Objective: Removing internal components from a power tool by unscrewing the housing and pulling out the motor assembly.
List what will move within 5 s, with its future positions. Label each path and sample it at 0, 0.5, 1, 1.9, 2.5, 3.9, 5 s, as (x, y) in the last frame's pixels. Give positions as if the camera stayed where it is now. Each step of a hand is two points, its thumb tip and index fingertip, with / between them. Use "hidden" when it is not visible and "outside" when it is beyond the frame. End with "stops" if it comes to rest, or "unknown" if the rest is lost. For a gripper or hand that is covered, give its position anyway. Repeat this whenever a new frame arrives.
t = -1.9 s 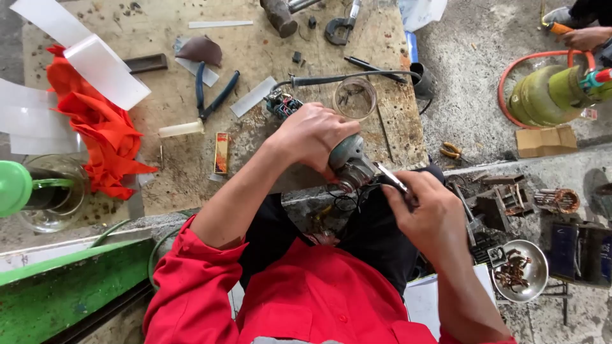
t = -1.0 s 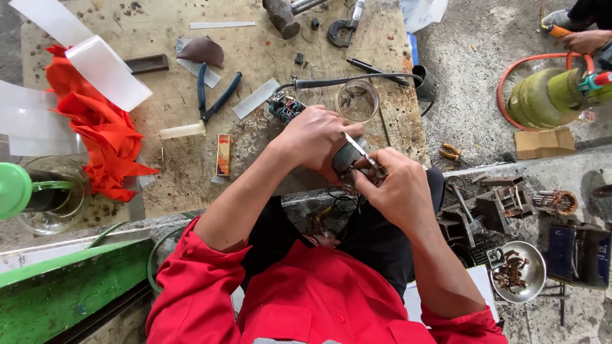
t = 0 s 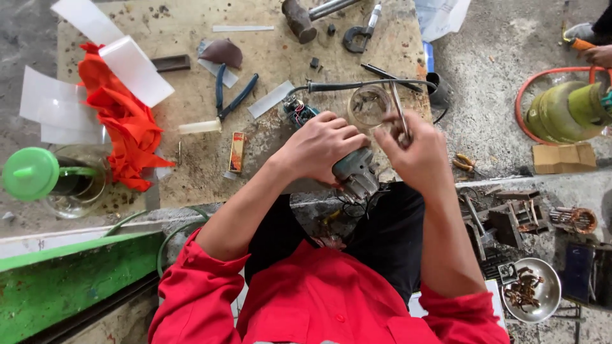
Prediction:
teal angle grinder motor housing: (325, 140) (326, 143) (324, 138) (317, 131) (316, 127) (313, 123) (317, 119)
grey metal gear head: (360, 182) (357, 182) (359, 176) (349, 171) (349, 169) (351, 167) (355, 166)
red-handled screwdriver: (403, 124) (373, 186) (376, 200) (386, 196) (377, 196) (385, 191) (392, 206)
left hand: (339, 188)/(358, 143) (349, 195)/(358, 147) (335, 198)/(357, 131) (333, 192)/(349, 141) (350, 190)/(359, 150) (355, 191)/(356, 147) (358, 192)/(359, 149)
right hand: (375, 136)/(382, 123) (351, 196)/(357, 174) (346, 194)/(370, 153) (386, 222)/(382, 190) (388, 216)/(378, 189) (395, 207)/(384, 186) (396, 205)/(380, 190)

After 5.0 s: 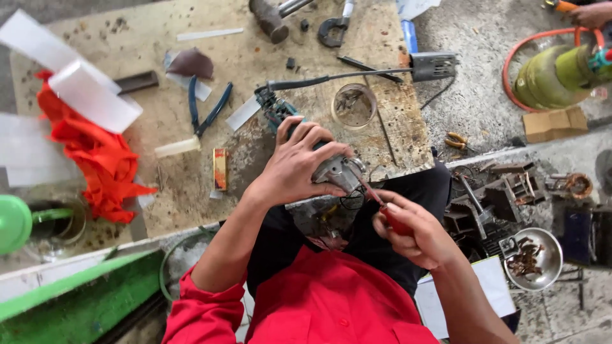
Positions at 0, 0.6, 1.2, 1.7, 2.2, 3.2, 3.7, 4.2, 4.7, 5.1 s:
red-handled screwdriver: (385, 208) (384, 193) (387, 193) (381, 189) (385, 190) (389, 191) (397, 190) (384, 188) (385, 177) (375, 152)
left hand: (348, 200)/(344, 154) (349, 194)/(346, 147) (353, 196)/(351, 151) (350, 196)/(349, 151) (350, 195)/(347, 151) (352, 195)/(349, 151) (353, 196)/(350, 150) (351, 196)/(347, 152) (350, 196)/(349, 133) (349, 197)/(344, 123)
right hand: (389, 207)/(371, 192) (395, 202)/(379, 191) (395, 209)/(389, 192) (399, 203)/(386, 195) (395, 208)/(389, 193) (398, 196)/(390, 191) (387, 198)/(405, 186) (376, 204)/(388, 189) (377, 177)/(377, 170) (351, 158)/(351, 156)

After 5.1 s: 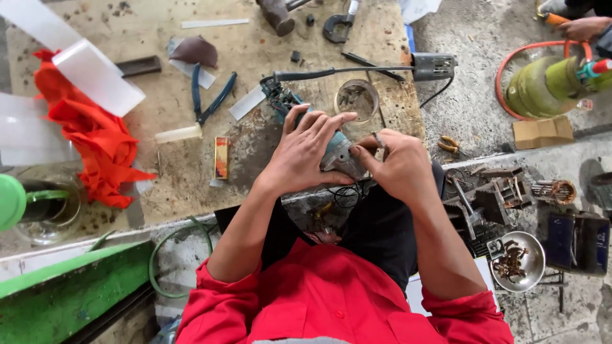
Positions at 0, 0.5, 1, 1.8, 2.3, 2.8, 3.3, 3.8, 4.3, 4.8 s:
teal angle grinder motor housing: (304, 122) (301, 120) (299, 121) (301, 122) (303, 119) (302, 117) (308, 119) (303, 120) (307, 149) (311, 129)
grey metal gear head: (348, 161) (347, 163) (348, 167) (363, 147) (369, 145) (367, 146) (371, 146) (376, 146) (233, 123) (236, 117)
red-handled screwdriver: (381, 145) (385, 141) (387, 162) (402, 164) (416, 133) (421, 138) (409, 101) (377, 108) (342, 116) (282, 82)
left hand: (353, 189)/(351, 115) (354, 192)/(350, 126) (358, 192)/(350, 126) (358, 172)/(349, 122) (352, 158)/(350, 116) (365, 154)/(354, 130) (365, 151)/(353, 123) (360, 158)/(345, 114) (338, 180)/(323, 148) (307, 173)/(340, 124)
right hand: (356, 150)/(356, 149) (357, 156)/(358, 153) (363, 159)/(364, 156) (382, 132)/(382, 129) (387, 134)/(386, 129) (382, 140)/(384, 137) (373, 108)/(374, 102) (364, 162)/(385, 128) (247, 145)/(253, 115) (274, 77)/(270, 84)

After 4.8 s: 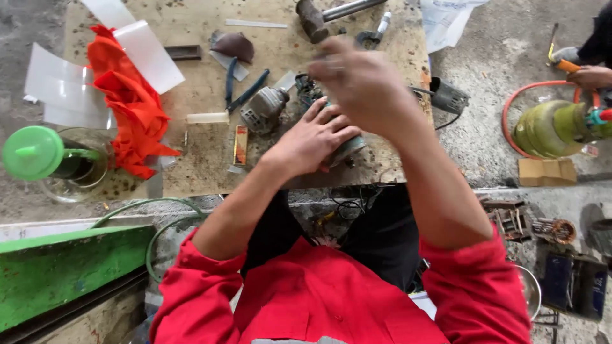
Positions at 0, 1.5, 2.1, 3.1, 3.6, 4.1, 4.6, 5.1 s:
teal angle grinder motor housing: (333, 130) (387, 183) (383, 217) (375, 212) (369, 179) (331, 176) (320, 157) (343, 155)
red-handled screwdriver: (335, 65) (404, 140) stops
metal-handled hammer: (325, 16) (325, 16) (325, 16) (325, 16) (325, 16) (325, 16) (330, 18) (412, 199)
motor armature with fan and bearing plate: hidden (378, 141) (406, 220) (392, 214) (384, 175) (319, 143) (312, 133) (342, 131)
left hand: (323, 171)/(361, 128) (325, 163)/(424, 137) (383, 242)/(402, 210) (375, 243)/(391, 206) (386, 180)/(382, 147) (350, 162)/(334, 148) (344, 150)/(309, 127) (373, 152)/(325, 119)
right hand: (316, 70)/(308, 77) (425, 205)/(418, 190) (387, 257)/(402, 183) (370, 238)/(384, 184) (362, 185)/(394, 130) (363, 40)/(354, 16) (332, 21)/(340, 16) (414, 173)/(416, 137)

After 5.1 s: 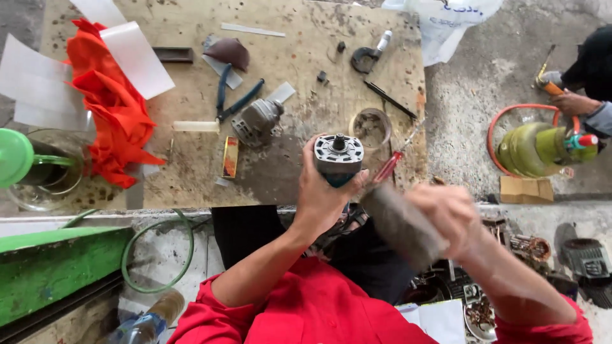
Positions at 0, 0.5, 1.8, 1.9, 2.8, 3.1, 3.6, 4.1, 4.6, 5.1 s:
teal angle grinder motor housing: (338, 174) (343, 190) (354, 211) (358, 213) (363, 221) (369, 224) (406, 232) (381, 263) (441, 292) (406, 274)
metal-handled hammer: (406, 225) (409, 196) (391, 80) (381, 70) (381, 82) stops
motor armature with fan and bearing plate: (338, 149) (344, 166) (357, 192) (362, 201) (383, 219) (388, 224) (419, 233) (449, 295) (537, 328) (505, 260)
left hand: (370, 174)/(321, 135) (369, 200)/(331, 150) (380, 220)/(348, 165) (382, 224)/(351, 169) (389, 241)/(367, 165) (388, 241)/(376, 170) (407, 233)/(410, 187) (406, 279)/(429, 255) (447, 321)/(465, 279) (420, 300)/(428, 237)
right hand: (408, 194)/(412, 158) (426, 208)/(417, 184) (383, 89)/(390, 75) (377, 78)/(383, 64) (351, 244)/(368, 184) (355, 247)/(376, 191) (397, 231)/(412, 206) (436, 292)/(433, 268) (545, 340)/(509, 295) (593, 271)/(550, 234)

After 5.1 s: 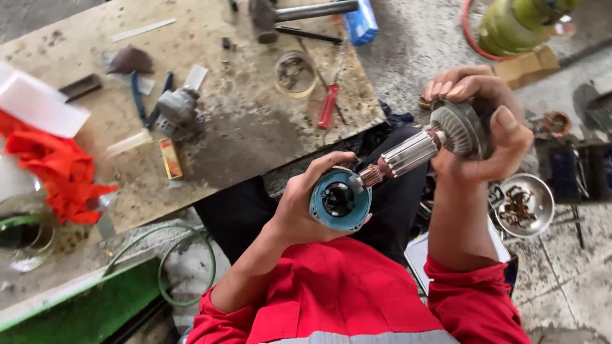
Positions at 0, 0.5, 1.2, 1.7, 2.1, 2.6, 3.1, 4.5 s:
teal angle grinder motor housing: (339, 201) (297, 210) (303, 204) (288, 202) (288, 222) (283, 239) (255, 254) (209, 202)
motor armature with fan and bearing plate: (421, 147) (351, 135) (366, 150) (364, 146) (376, 129) (361, 136) (346, 157) (346, 161)
left hand: (365, 220)/(344, 156) (323, 225)/(296, 167) (321, 225)/(304, 167) (307, 220)/(287, 162) (301, 225)/(285, 183) (295, 243)/(271, 186) (249, 232)/(228, 211) (251, 185)/(97, 135)
right hand: (500, 119)/(454, 100) (382, 91)/(351, 90) (435, 126)/(398, 112) (434, 119)/(393, 106) (429, 102)/(398, 88) (403, 110)/(376, 102) (377, 122)/(351, 119) (378, 124)/(348, 119)

